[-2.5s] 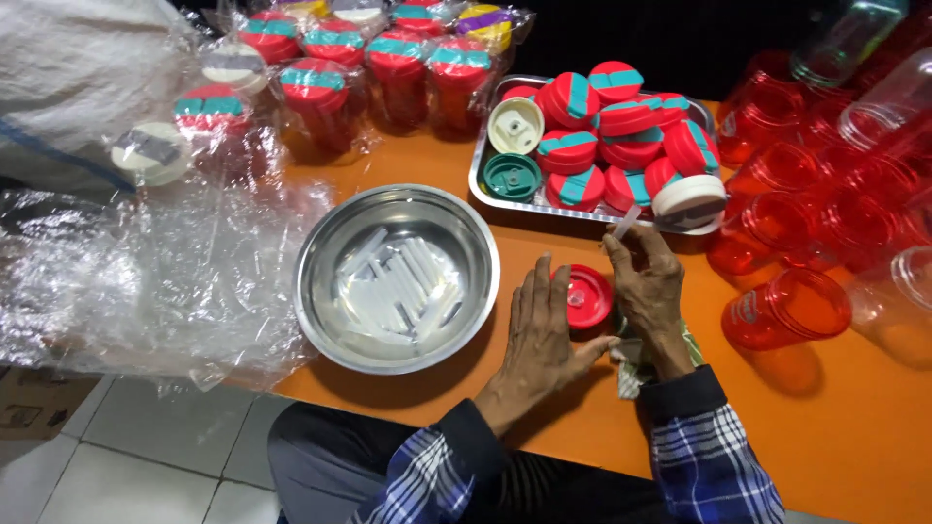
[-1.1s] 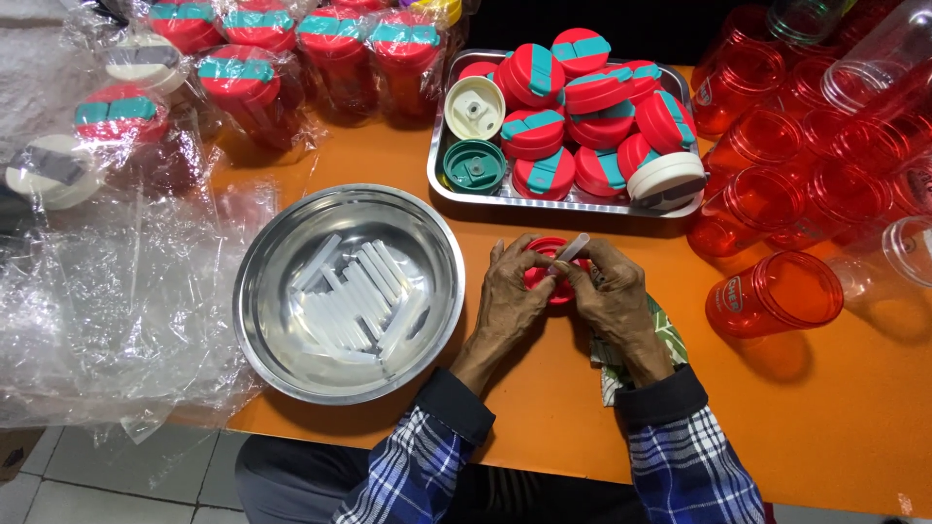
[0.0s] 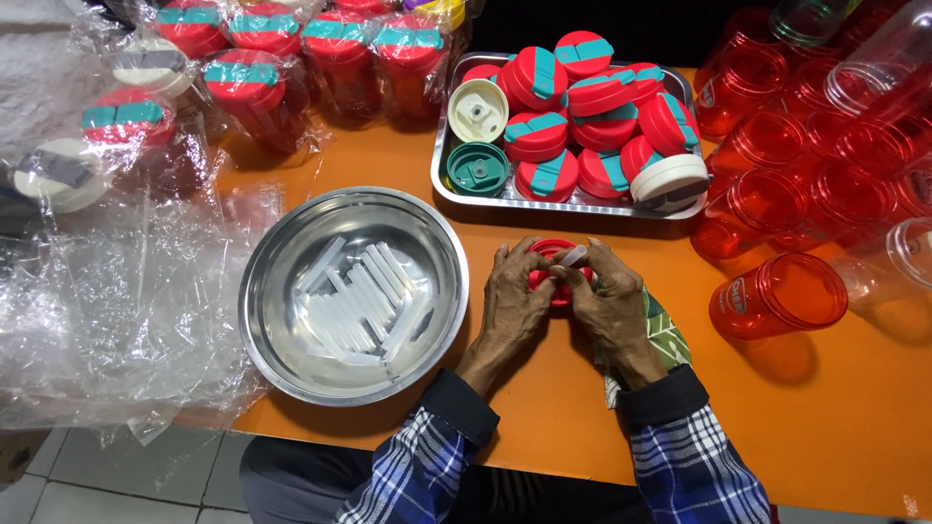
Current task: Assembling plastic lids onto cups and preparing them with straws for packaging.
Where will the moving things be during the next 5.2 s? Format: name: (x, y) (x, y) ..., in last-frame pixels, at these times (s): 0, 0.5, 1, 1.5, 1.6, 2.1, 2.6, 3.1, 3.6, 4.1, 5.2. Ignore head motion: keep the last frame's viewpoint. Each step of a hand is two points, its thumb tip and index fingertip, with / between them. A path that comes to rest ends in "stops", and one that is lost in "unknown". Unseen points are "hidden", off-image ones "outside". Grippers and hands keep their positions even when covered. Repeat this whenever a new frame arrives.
red lid with teal flap: (556, 272) (557, 272) (559, 275) (560, 276) (560, 278) (553, 270) (547, 269) (555, 281) (549, 277) (537, 273) (555, 279)
translucent plastic straw: (571, 258) (566, 256) (564, 259) (568, 262) (569, 264) (543, 246) (550, 231) (581, 248) (569, 249) (583, 240) (588, 263)
green and white patterned cloth: (654, 344) (654, 344) (654, 344) (660, 336) (657, 333) (645, 337) (669, 314) (609, 266) (658, 244) (593, 273) (628, 254)
left hand: (556, 277)/(555, 271) (557, 275)/(554, 271) (562, 278)/(553, 267) (564, 284)/(548, 246) (576, 298)/(543, 235) (579, 301)/(534, 237) (569, 288)/(525, 235) (570, 280)/(558, 241) (533, 258)/(542, 253) (526, 253)/(534, 246) (530, 246)/(555, 254)
right hand: (556, 266)/(561, 261) (554, 265)/(560, 258) (608, 365)/(632, 300) (630, 344)/(644, 338) (626, 333)/(643, 316) (613, 368)/(607, 323) (637, 283)/(652, 274) (592, 263)/(580, 260) (608, 259)/(593, 257) (581, 283)/(564, 274) (607, 258)/(606, 241)

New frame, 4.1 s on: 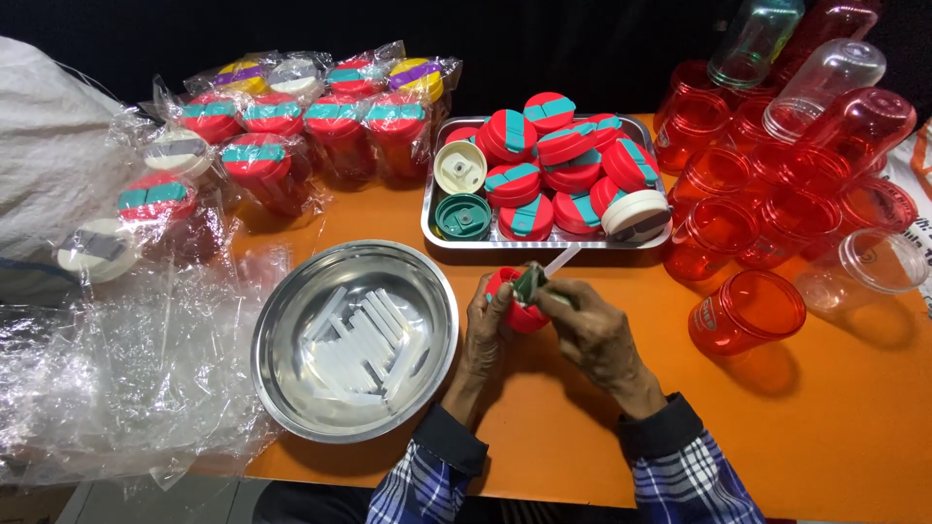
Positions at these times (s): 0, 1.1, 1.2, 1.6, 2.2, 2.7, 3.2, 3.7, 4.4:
translucent plastic straw: (555, 265) (558, 285) (557, 282) (551, 280) (554, 274) (551, 260) (557, 254) (561, 267) (551, 264)
green and white patterned cloth: (532, 284) (561, 267) (568, 263) (575, 260) (585, 257) (548, 259) (530, 264) (599, 254) (575, 269)
left hand: (504, 280)/(513, 275) (504, 273)/(530, 279) (495, 270)/(532, 281) (487, 266)/(531, 283) (496, 267)/(530, 281) (522, 289)/(501, 269) (531, 293)/(504, 271) (550, 310)/(520, 273) (528, 287)/(531, 276)
right hand: (556, 303)/(539, 297) (577, 279)/(575, 264) (580, 279)/(577, 264) (586, 273)/(583, 257) (595, 267)/(593, 254) (566, 278)/(562, 272) (554, 285)/(543, 277) (589, 264)/(592, 258) (575, 277)/(572, 267)

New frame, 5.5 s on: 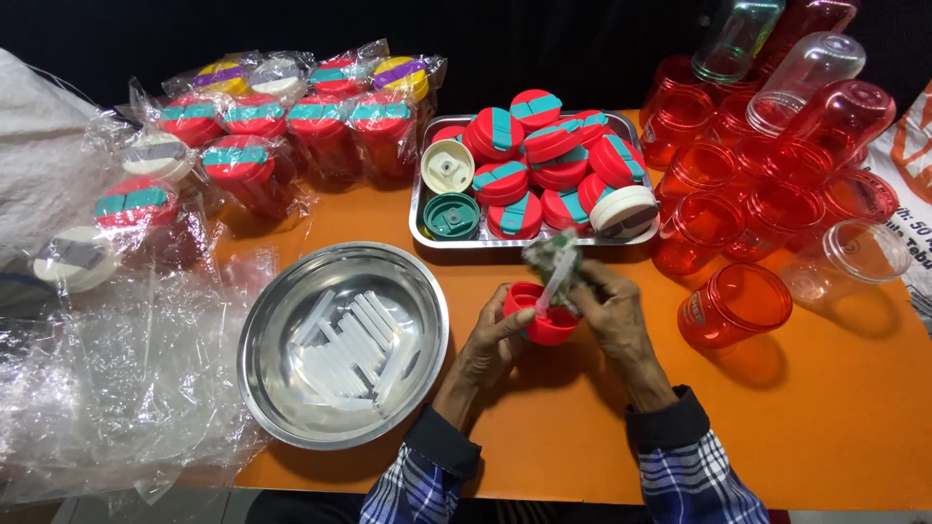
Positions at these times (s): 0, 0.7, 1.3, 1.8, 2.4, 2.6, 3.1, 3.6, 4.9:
red lid with teal flap: (540, 313) (522, 302) (522, 300) (512, 299) (459, 309) (428, 273) (539, 262) (540, 273) (521, 280)
translucent plastic straw: (555, 281) (539, 262) (544, 269) (533, 266) (522, 316) (502, 300) hidden hidden hidden
green and white patterned cloth: (559, 268) (586, 310) (694, 392) (667, 391) stops
translucent red cup: (734, 306) (734, 306) (734, 306) (719, 307) (552, 293) (533, 291) (542, 306) (542, 304) (519, 309)
left hand: (532, 308)/(533, 286) (509, 288)/(516, 279) (505, 287)/(510, 281) (488, 288)/(511, 281) (433, 308)/(449, 256) (456, 302)/(420, 206) (570, 300)/(555, 226) (578, 324)/(541, 204) (548, 308)/(505, 253)
right hand: (568, 278)/(567, 274) (597, 312)/(603, 298) (729, 362)/(777, 345) (687, 323)/(773, 277) (527, 321)/(578, 262) (508, 316)/(560, 256) (500, 316)/(549, 261) (517, 316)/(552, 256) (507, 316)/(519, 234)

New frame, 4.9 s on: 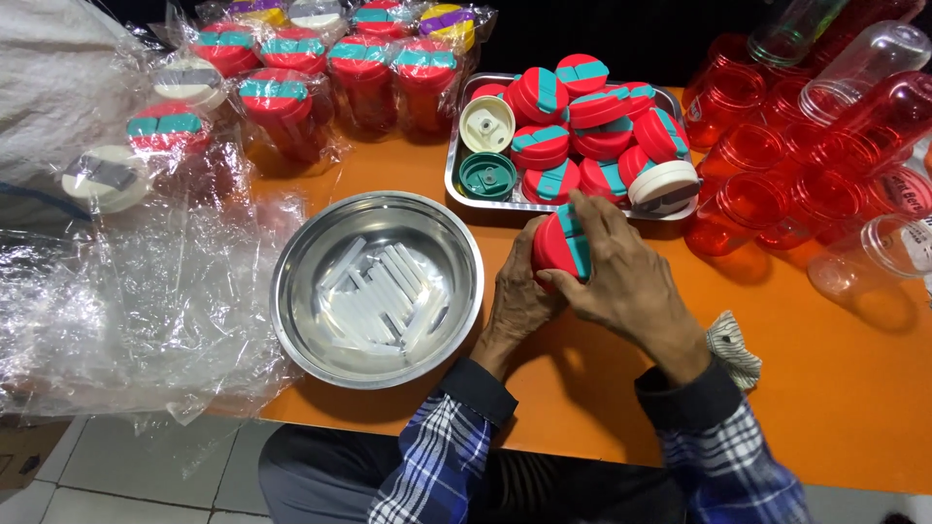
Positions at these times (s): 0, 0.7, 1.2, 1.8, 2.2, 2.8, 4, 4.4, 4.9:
red lid with teal flap: (565, 245) (573, 227) (570, 238) (568, 234) (569, 246) stops
left hand: (583, 277)/(547, 217) (599, 279)/(548, 213) (593, 277)/(549, 219) (595, 277)/(554, 222) (596, 275)/(551, 226) (592, 282)/(549, 231) (587, 282)/(551, 234) (594, 294)/(550, 234) (578, 282)/(553, 233)
right hand: (546, 279)/(568, 197) (558, 270)/(550, 193) (554, 277)/(550, 201) (541, 266)/(576, 213) (584, 281)/(553, 212) (584, 288)/(546, 209) (552, 289)/(572, 202) (549, 304)/(608, 187) (547, 290)/(621, 194)

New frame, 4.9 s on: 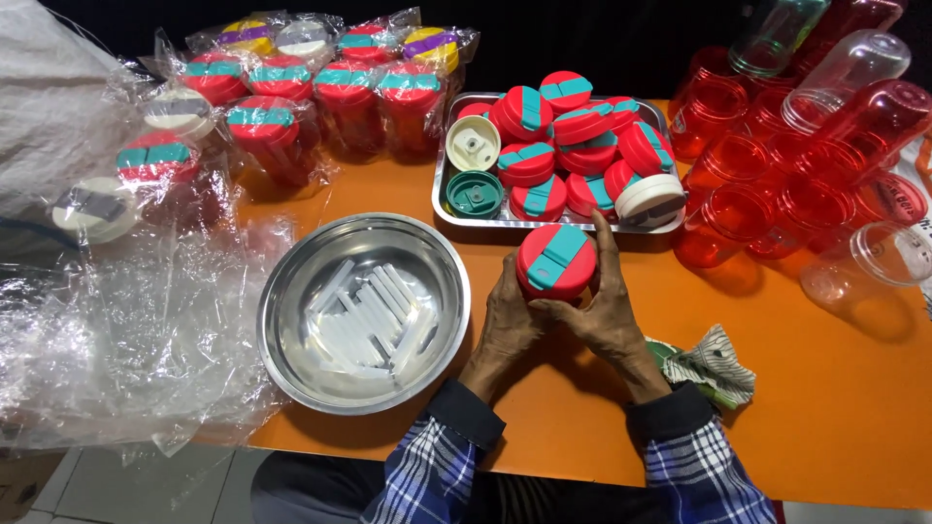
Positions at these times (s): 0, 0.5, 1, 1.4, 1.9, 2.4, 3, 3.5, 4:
red lid with teal flap: (556, 261) (558, 259) (637, 245) (648, 242) (634, 245) stops
translucent red cup: (550, 291) (557, 294) (620, 276) (621, 279) (607, 277) stops
clear plastic bag: hidden hidden hidden hidden hidden (107, 334) (87, 237) (382, 198) (447, 243)
left hand: (562, 295)/(536, 247) (554, 298)/(537, 247) (581, 319)/(561, 255) (571, 337)/(559, 305) (398, 404)/(400, 402) (138, 356)/(33, 355) (78, 351)/(33, 334) (327, 324)/(287, 305) (428, 349)/(418, 330)
right hand: (529, 305)/(599, 207) (524, 308)/(586, 231) (577, 271)/(653, 236) (585, 293)/(651, 275) (486, 349)/(489, 343) (266, 419)/(248, 361) (297, 312)/(314, 272) (422, 302)/(425, 296) (508, 320)/(515, 315)

